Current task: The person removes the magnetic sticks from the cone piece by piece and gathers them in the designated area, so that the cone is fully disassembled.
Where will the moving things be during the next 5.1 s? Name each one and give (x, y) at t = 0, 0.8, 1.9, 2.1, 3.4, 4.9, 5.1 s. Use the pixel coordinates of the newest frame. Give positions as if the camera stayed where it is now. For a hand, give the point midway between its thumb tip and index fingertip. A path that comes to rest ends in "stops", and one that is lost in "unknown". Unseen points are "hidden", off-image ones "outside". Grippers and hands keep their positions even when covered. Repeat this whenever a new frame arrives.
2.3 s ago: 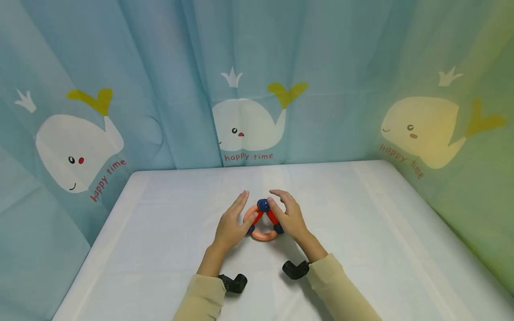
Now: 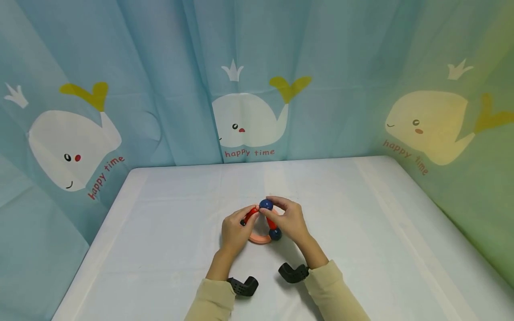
blue magnetic ball: (266, 206) (265, 212) (265, 212) (265, 211) (267, 196) (279, 186) (284, 187)
left hand: (267, 210) (261, 210) (279, 222) (278, 222) (271, 205) (281, 198) (281, 198)
right hand: (273, 206) (272, 211) (271, 211) (271, 211) (274, 195) (288, 185) (292, 186)

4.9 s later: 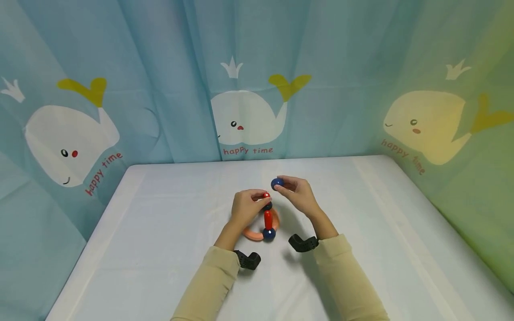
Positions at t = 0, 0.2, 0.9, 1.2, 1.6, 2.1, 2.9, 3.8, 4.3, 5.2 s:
blue magnetic ball: (277, 184) (282, 185) (291, 189) stops
red magnetic stick: (268, 219) (268, 219) (268, 219) (268, 219) (268, 219) (268, 219) (270, 219) (277, 213) (291, 208) (291, 208)
left hand: (279, 196) (279, 196) (279, 196) (279, 196) (269, 197) (276, 228) (282, 235) (285, 231) (284, 231) (279, 220)
right hand: (287, 183) (290, 184) (299, 188) (299, 189) (301, 189) (295, 201) (280, 223) (285, 215) (301, 210) (301, 214)

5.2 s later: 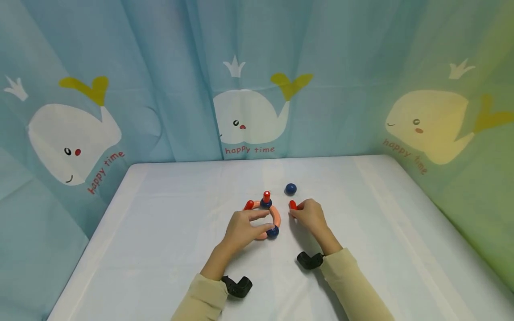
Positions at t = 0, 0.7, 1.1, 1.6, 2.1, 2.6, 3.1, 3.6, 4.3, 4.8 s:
red magnetic stick: (248, 206) (248, 206) (248, 207) (248, 207) (249, 206) (268, 205) (288, 202) (301, 203) (300, 206) (299, 207)
left hand: (281, 219) (255, 211) (254, 215) stops
right hand: (303, 213) (282, 208) (259, 209) (255, 210) (256, 208) (276, 205) (296, 202) (310, 203) stops

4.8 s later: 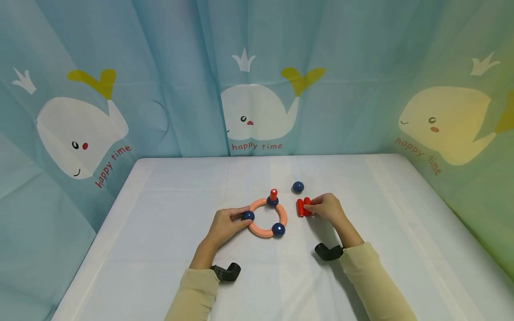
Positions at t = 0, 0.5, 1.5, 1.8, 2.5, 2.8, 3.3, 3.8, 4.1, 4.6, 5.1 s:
red magnetic stick: (274, 194) (274, 194) (274, 194) (274, 194) (271, 197) (271, 195) (290, 200) (306, 198) (314, 197) (319, 204) (317, 207)
left hand: (261, 215) (267, 206) (284, 202) stops
right hand: (319, 207) (318, 208) (306, 197) (293, 200) (279, 198) (278, 198) (297, 202) (315, 201) (322, 200) (329, 206) (327, 211)

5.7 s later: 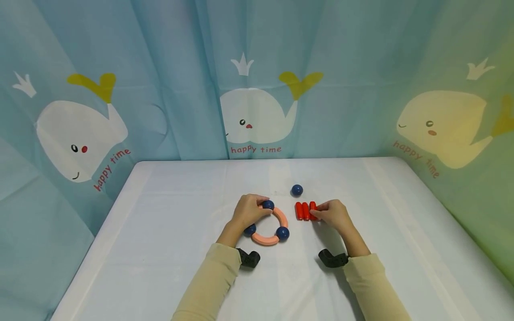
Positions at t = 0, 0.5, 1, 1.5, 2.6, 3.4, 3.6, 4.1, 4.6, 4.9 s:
curved peach magnetic stick: (265, 241) (265, 241) (265, 241) (265, 241) (272, 245) (273, 246) (268, 246) (265, 245) (274, 242) (289, 223)
left hand: (280, 205) (281, 204) (283, 213) (283, 241) (283, 247) (285, 244) (275, 231) (266, 233) stops
right hand: (324, 213) (324, 212) (328, 204) (309, 214) (291, 233) (290, 229) (283, 237) (280, 248) (288, 244) (303, 228)

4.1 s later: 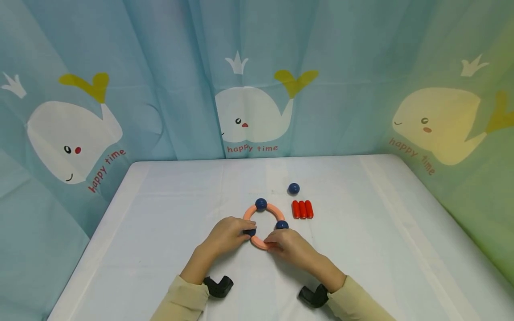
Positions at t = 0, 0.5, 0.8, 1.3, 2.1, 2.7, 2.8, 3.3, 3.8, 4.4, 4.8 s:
curved peach magnetic stick: (262, 244) (271, 241) (286, 222) (312, 208) (320, 210) stops
blue magnetic ball: (250, 232) (250, 232) (250, 232) (250, 232) (251, 232) (250, 233) (250, 234) (256, 240) (260, 241) (263, 240) (273, 231)
chain of peach curved sticks and blue balls: (272, 209) (272, 209) (272, 209) (272, 209) (272, 209) (272, 208) (271, 209) (267, 209) (264, 209) (256, 208) (255, 207)
right hand: (277, 247) (285, 243) (300, 227) (324, 211) (331, 214) (327, 213) (328, 211) (301, 218) (283, 232) (272, 241) (280, 233)

